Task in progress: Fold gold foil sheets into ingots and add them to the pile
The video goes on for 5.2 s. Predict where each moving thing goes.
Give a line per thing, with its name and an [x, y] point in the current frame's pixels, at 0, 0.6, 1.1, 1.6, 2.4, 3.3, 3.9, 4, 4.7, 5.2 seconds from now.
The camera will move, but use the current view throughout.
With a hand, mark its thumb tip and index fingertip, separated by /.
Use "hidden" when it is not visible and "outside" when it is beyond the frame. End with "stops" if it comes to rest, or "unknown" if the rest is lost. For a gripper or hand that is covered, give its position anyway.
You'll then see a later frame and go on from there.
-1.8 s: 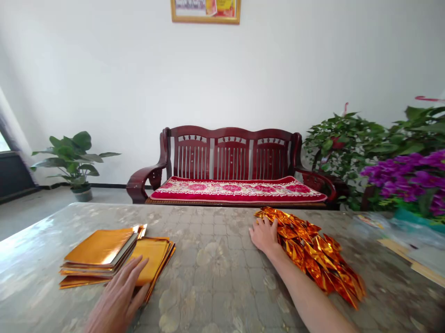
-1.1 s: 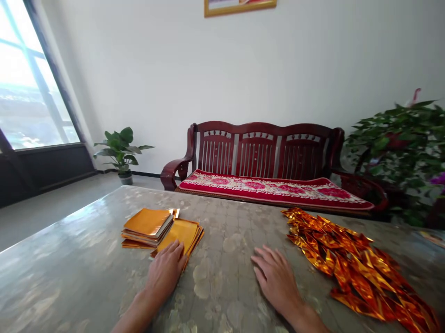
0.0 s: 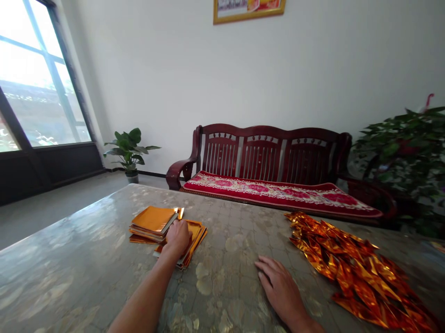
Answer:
gold foil sheet: [193, 234] [193, 235] [190, 235] [190, 235] [253, 255] [262, 274] [255, 262] [252, 260] stops
left hand: [188, 231]/[184, 228] [189, 230]/[184, 231] [191, 244]/[188, 242] [191, 241]/[190, 248] [223, 263]/[240, 266] unknown
right hand: [263, 272]/[254, 265] [263, 273]/[255, 264] [263, 273]/[254, 264] [264, 272]/[255, 263] [264, 276]/[260, 278] [271, 254]/[268, 245] [268, 277]/[260, 276] [265, 279]/[259, 279] [261, 278]/[262, 285] [262, 275]/[266, 285]

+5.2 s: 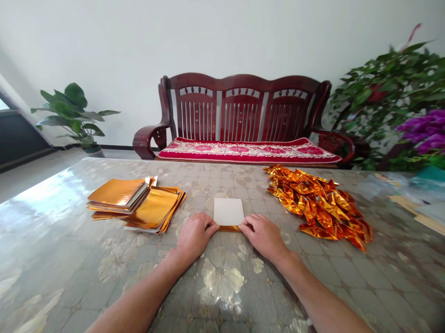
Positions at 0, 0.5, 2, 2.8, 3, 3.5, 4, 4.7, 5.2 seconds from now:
gold foil sheet: [229, 214] [229, 213] [228, 215] [228, 214] [228, 214] [227, 215] [226, 216] [220, 215] [229, 206]
left hand: [217, 225]/[213, 231] [216, 224]/[211, 230] [218, 224]/[210, 228] [215, 225]/[213, 221] [216, 225]/[223, 218] [223, 242]/[231, 231] [215, 245]/[222, 236] [221, 245]/[232, 240] [227, 234]/[237, 225]
right hand: [241, 223]/[245, 230] [241, 223]/[246, 230] [239, 224]/[247, 231] [236, 224]/[247, 229] [237, 222]/[247, 228] [237, 222]/[244, 220] [244, 221]/[248, 215] [242, 217]/[245, 215] [248, 213]/[246, 208]

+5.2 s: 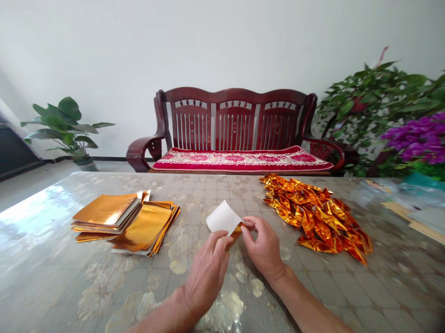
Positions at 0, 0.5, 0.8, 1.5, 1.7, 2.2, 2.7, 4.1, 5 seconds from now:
left hand: [223, 252]/[234, 242] [221, 238]/[226, 238] [218, 238]/[221, 238] [219, 238]/[222, 240] [219, 237]/[222, 238] [219, 237]/[220, 234] [218, 237]/[220, 235] [223, 249]/[231, 242] [213, 262]/[222, 253]
right hand: [244, 227]/[242, 223] [238, 238]/[232, 235] [236, 239]/[238, 241] [240, 235]/[238, 239] [241, 235]/[239, 237] [240, 235]/[239, 237] [240, 234]/[239, 237] [241, 234]/[242, 232] [248, 231]/[247, 224]

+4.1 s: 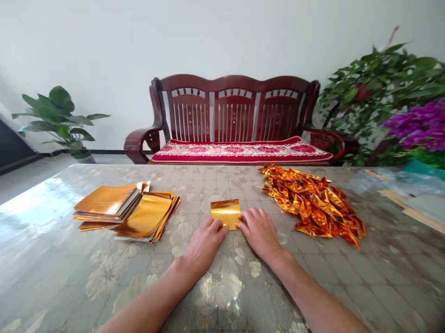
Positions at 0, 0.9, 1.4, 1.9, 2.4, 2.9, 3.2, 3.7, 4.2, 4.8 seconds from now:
left hand: [223, 236]/[230, 229] [213, 247]/[221, 239] [215, 234]/[222, 230] [213, 218]/[208, 217] [213, 219]/[208, 216] [210, 223]/[211, 211] [211, 223]/[211, 207] [214, 217]/[208, 202] [211, 209]/[205, 198] [228, 220]/[230, 229]
right hand: [240, 222]/[241, 220] [247, 219]/[246, 212] [240, 229]/[236, 220] [237, 227]/[235, 225] [228, 234]/[226, 230] [229, 231]/[226, 231] [229, 234]/[225, 231] [230, 235]/[227, 229] [235, 225]/[231, 225] [231, 227]/[223, 224]

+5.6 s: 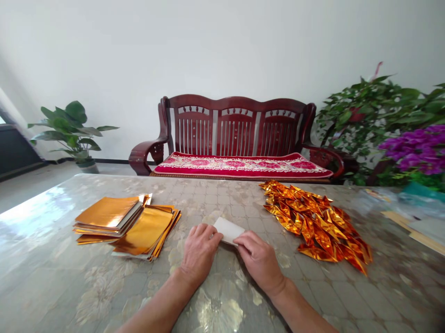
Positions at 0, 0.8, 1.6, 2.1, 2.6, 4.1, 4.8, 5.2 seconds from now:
left hand: [220, 239]/[222, 239] [218, 240]/[221, 242] [216, 235]/[217, 239] [216, 235]/[214, 235] [215, 236]/[214, 235] [229, 263]/[228, 242] [218, 263]/[218, 246] [211, 250]/[214, 238]
right hand: [241, 243]/[234, 243] [239, 243]/[236, 246] [239, 238]/[239, 243] [238, 238]/[238, 242] [239, 238]/[238, 241] [238, 238]/[236, 236] [240, 237]/[237, 224] [242, 241]/[232, 232]

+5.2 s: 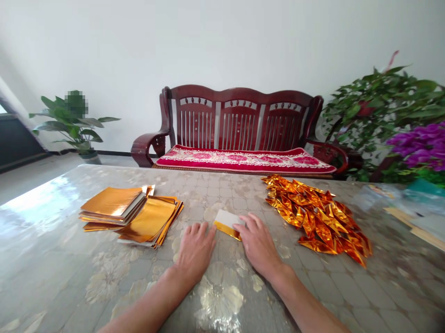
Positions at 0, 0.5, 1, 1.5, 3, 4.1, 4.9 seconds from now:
gold foil sheet: [229, 224] [232, 228] [228, 242] [230, 236] [230, 228] stops
left hand: [212, 240]/[216, 229] [228, 242]/[226, 235] [222, 239]/[224, 222] [231, 253]/[229, 236] [223, 230]/[219, 237] [216, 226]/[214, 228] [215, 223]/[211, 227]
right hand: [243, 232]/[234, 224] [233, 244]/[229, 245] [242, 234]/[231, 230] [237, 241]/[235, 231] [241, 228]/[241, 232] stops

